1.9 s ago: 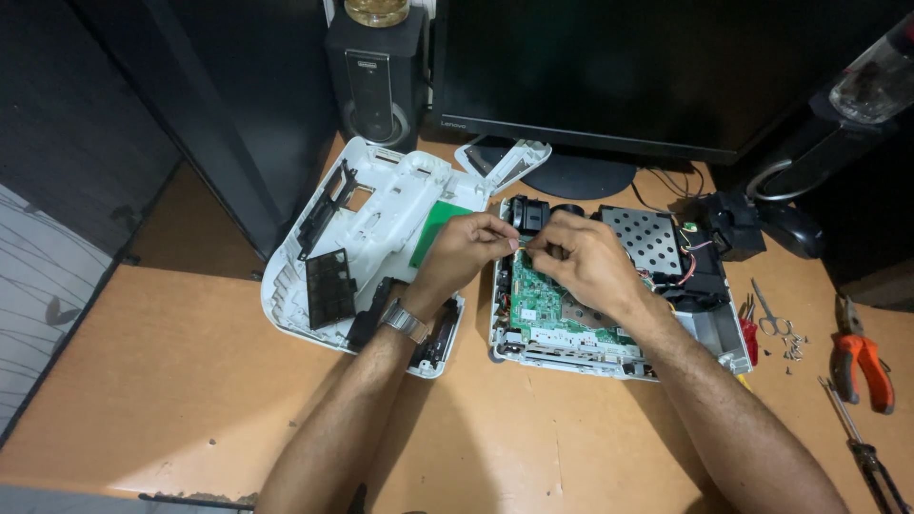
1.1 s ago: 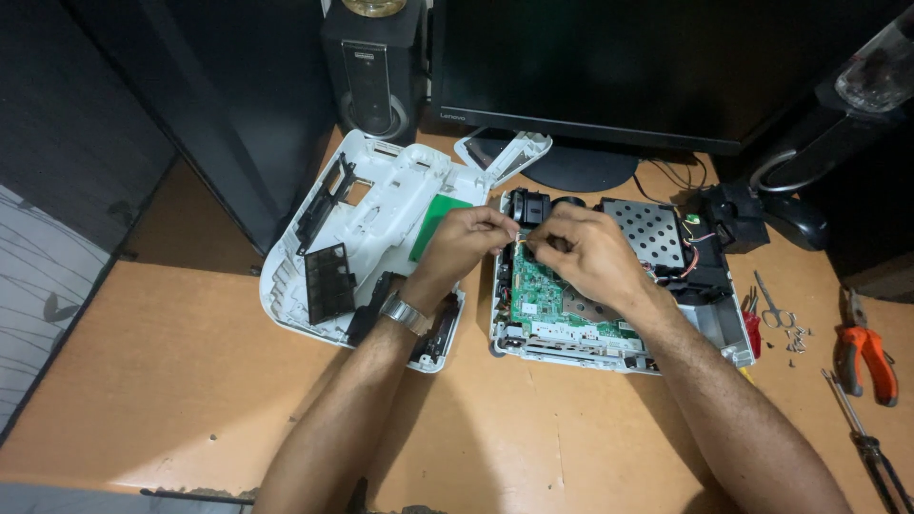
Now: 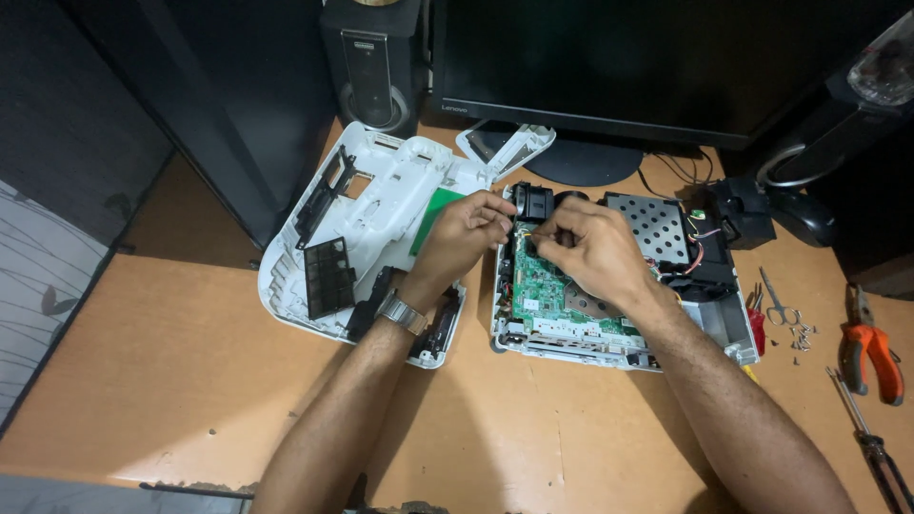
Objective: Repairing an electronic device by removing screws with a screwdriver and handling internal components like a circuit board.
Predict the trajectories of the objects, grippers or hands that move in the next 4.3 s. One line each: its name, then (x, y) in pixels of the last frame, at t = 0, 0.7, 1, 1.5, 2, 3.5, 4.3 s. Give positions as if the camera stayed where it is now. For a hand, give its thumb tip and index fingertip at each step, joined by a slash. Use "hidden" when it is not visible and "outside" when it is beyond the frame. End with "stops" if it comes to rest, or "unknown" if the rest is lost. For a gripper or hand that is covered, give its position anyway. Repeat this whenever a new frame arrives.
left hand: (506, 228)/(514, 209) (516, 234)/(523, 221) (524, 237)/(526, 225) (515, 232)/(523, 223) (525, 237)/(526, 224) (515, 235)/(520, 230) (518, 236)/(519, 232)

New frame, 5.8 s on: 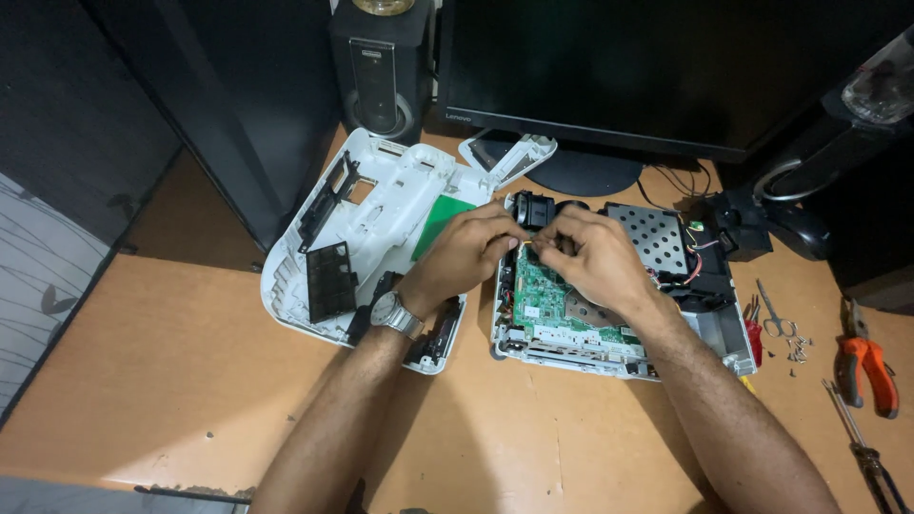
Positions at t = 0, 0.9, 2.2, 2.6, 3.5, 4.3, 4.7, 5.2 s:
thin wire cable with small white connector: (527, 241) (528, 231) (541, 220) (541, 220) (524, 236) stops
right hand: (543, 242)/(541, 244) (539, 223)/(528, 234) (555, 214)/(549, 225) (553, 215)/(544, 227) (541, 237)/(537, 251) (542, 236)/(537, 248) (533, 235)/(535, 250) (526, 236)/(532, 253)

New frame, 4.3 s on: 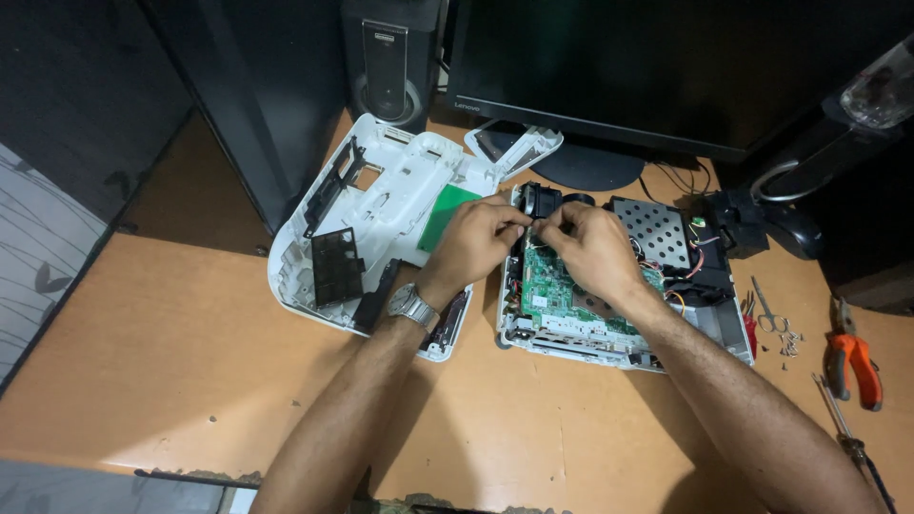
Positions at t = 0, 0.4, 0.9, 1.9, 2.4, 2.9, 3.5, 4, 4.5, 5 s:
left hand: (519, 228)/(529, 225) (519, 232)/(529, 232) (515, 236)/(520, 243) (514, 236)/(519, 231) (517, 233)/(522, 229) (528, 233)/(528, 226) (521, 232)/(523, 221) (524, 234)/(525, 226) stops
right hand: (553, 226)/(547, 238) (544, 225)/(544, 240) (537, 226)/(542, 243) (547, 240)/(541, 234) (541, 236)/(544, 230) (540, 238)/(542, 229) (552, 245)/(543, 237) (545, 238)/(542, 233) stops

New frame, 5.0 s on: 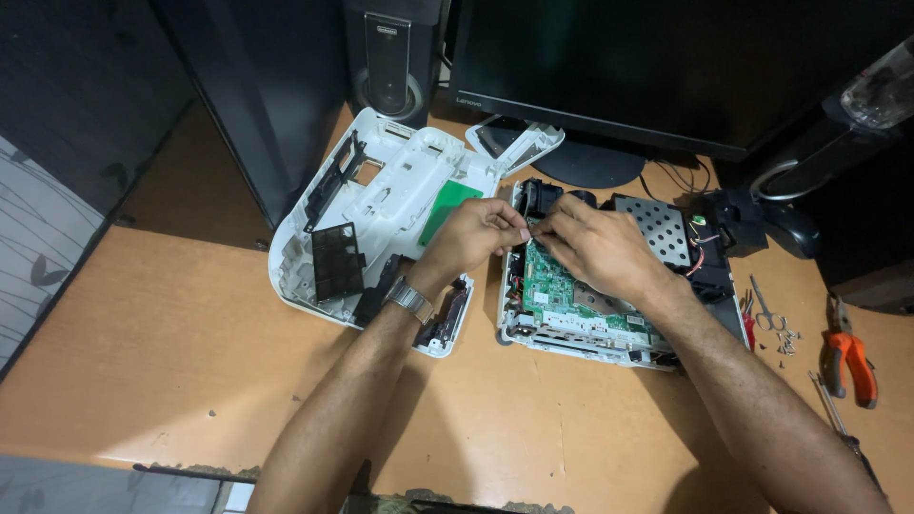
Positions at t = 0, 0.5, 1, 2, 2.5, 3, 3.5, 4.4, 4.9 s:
thin wire cable with small white connector: (531, 234) (530, 235) (530, 235) (554, 232) (554, 232) (554, 232) (554, 232) hidden hidden
left hand: (525, 239)/(526, 226) (528, 238)/(525, 226) (529, 238)/(525, 228) (551, 240)/(557, 236) (543, 242)/(562, 217) (550, 229)/(553, 227) (538, 232)/(559, 218) (562, 249)/(554, 231) (541, 227)/(540, 229)
right hand: (545, 236)/(545, 231) (543, 240)/(544, 236) (545, 244)/(547, 242) (669, 219)/(663, 210) (686, 231)/(680, 221) (680, 248)/(674, 236) (723, 248)/(718, 236) (748, 258)/(749, 246) (737, 262)/(734, 252)

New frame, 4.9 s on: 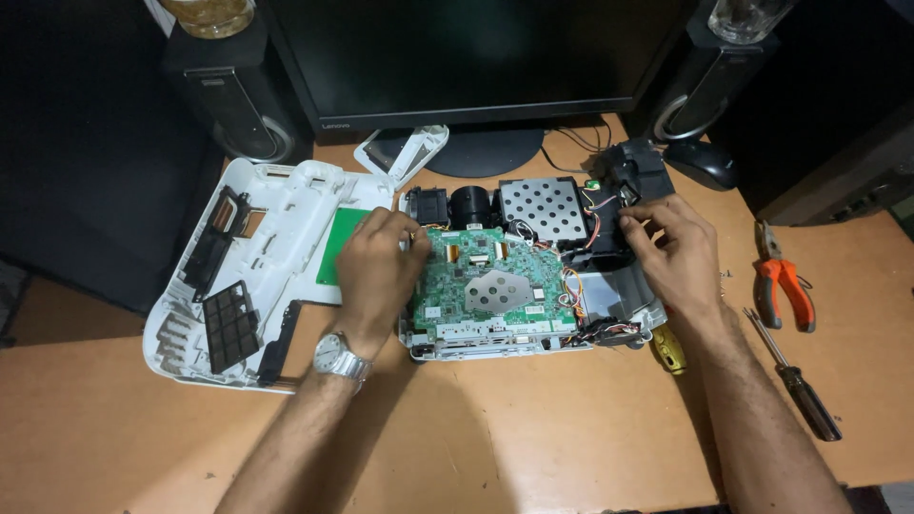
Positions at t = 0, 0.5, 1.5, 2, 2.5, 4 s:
left hand: (420, 236)/(418, 239) (421, 237)/(426, 238) (430, 256)/(437, 208) (444, 271)/(437, 215) (447, 275)/(443, 225) (520, 334)/(516, 299)

